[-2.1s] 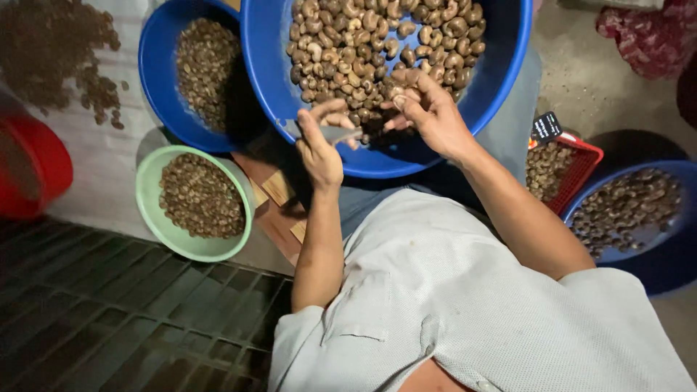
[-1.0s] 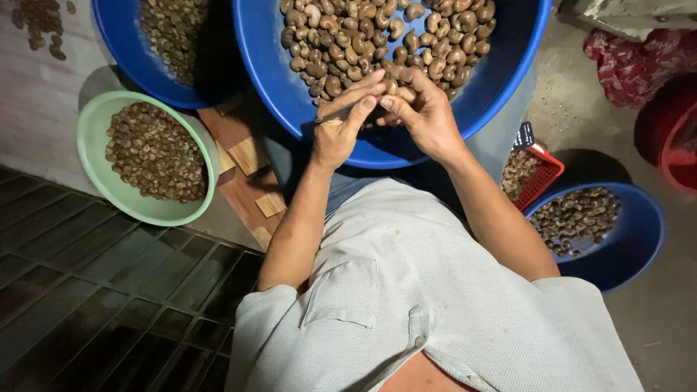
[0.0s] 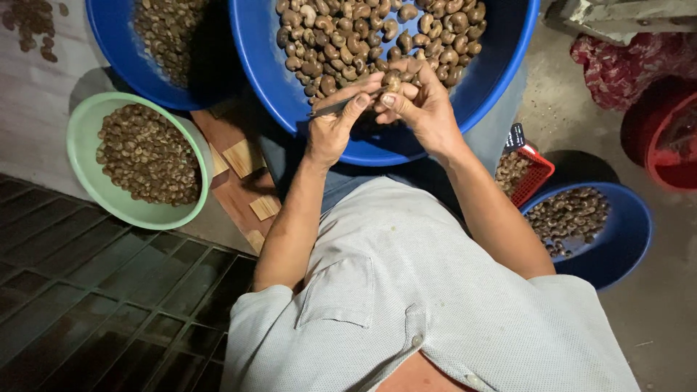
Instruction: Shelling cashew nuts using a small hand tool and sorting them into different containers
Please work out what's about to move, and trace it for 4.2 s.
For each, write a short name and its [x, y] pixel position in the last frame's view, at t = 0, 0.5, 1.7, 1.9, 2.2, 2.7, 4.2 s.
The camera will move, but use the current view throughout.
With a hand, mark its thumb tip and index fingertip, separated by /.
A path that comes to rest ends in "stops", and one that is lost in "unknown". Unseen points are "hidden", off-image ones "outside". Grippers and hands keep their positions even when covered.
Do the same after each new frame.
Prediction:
right hand: [385, 98]/[390, 71] [386, 96]/[392, 70] [382, 99]/[385, 83] [381, 98]/[384, 82] [384, 93]/[386, 80] [387, 90]/[390, 83] [393, 86]/[389, 77]

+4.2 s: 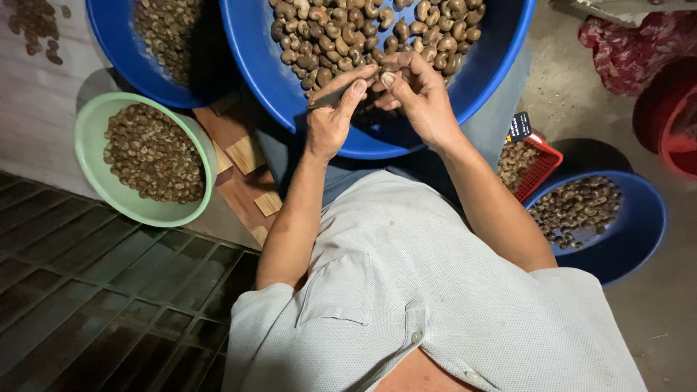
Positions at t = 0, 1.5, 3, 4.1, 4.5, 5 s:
right hand: [387, 75]/[384, 66] [398, 77]/[386, 60] [390, 75]/[384, 62] [384, 84]/[380, 66] [381, 86]/[379, 68] [376, 85]/[376, 70]

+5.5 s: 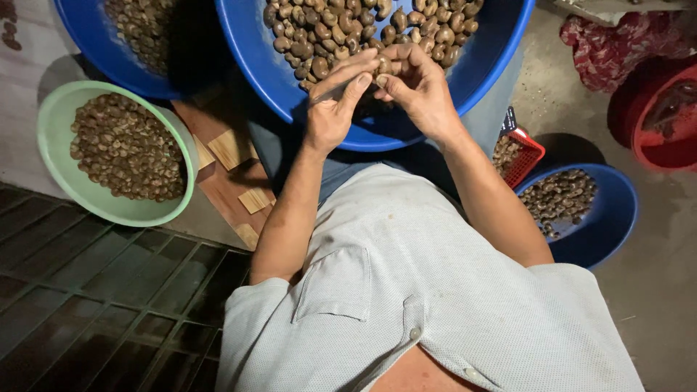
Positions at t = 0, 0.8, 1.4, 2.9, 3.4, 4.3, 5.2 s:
right hand: [380, 78]/[381, 60] [536, 165]/[535, 172] [564, 108]/[576, 98] [379, 76]/[376, 47] [383, 79]/[378, 52] [370, 85]/[376, 53] [372, 81]/[379, 54]

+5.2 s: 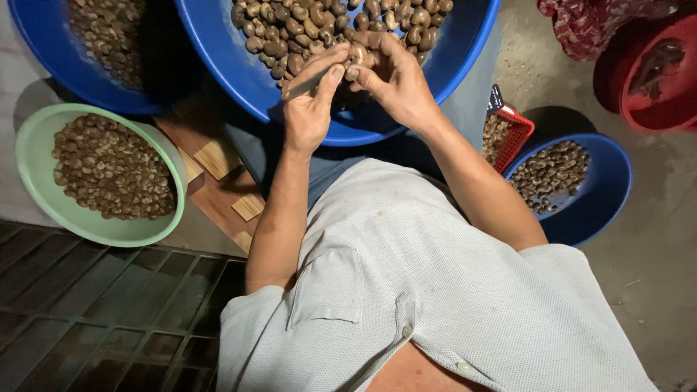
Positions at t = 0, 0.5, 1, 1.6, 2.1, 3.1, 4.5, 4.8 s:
right hand: [351, 70]/[355, 41] [353, 71]/[354, 42] [353, 69]/[354, 59] [358, 68]/[351, 66] [357, 66]/[350, 59] [355, 68]/[348, 53] [352, 68]/[351, 57] [353, 69]/[352, 58]

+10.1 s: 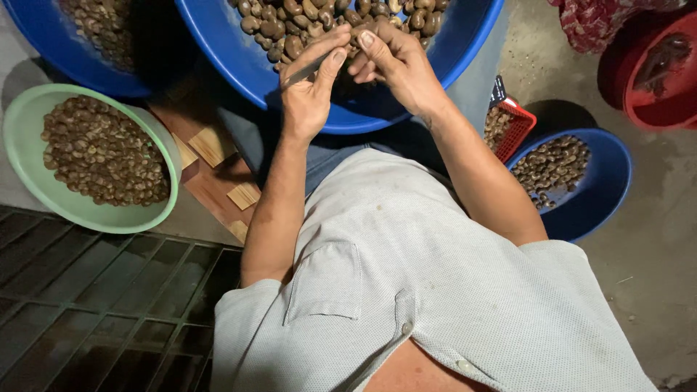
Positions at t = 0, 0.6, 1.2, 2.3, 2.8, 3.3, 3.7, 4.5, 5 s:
small flat metal knife: [311, 68] [316, 71] [318, 72] [317, 72] [322, 75] [322, 76] [328, 77] [301, 106] [312, 134]
brown cashew nut: [358, 39] [362, 41] [361, 41] [363, 43] [364, 49] [502, 53] hidden hidden hidden
left hand: [340, 52]/[348, 37] [347, 55]/[356, 43] [350, 57]/[358, 43] [348, 56]/[357, 42] [351, 58]/[360, 46] [348, 55]/[357, 45] [353, 60]/[361, 47] [322, 88]/[327, 64] [329, 121]/[329, 95]
right hand: [364, 37]/[357, 54] [374, 29]/[355, 49] [372, 36]/[359, 51] [371, 33]/[362, 52] [365, 35]/[360, 50] [501, 53]/[497, 46] [534, 149]/[524, 154] [501, 87]/[509, 70] [350, 144]/[372, 146]

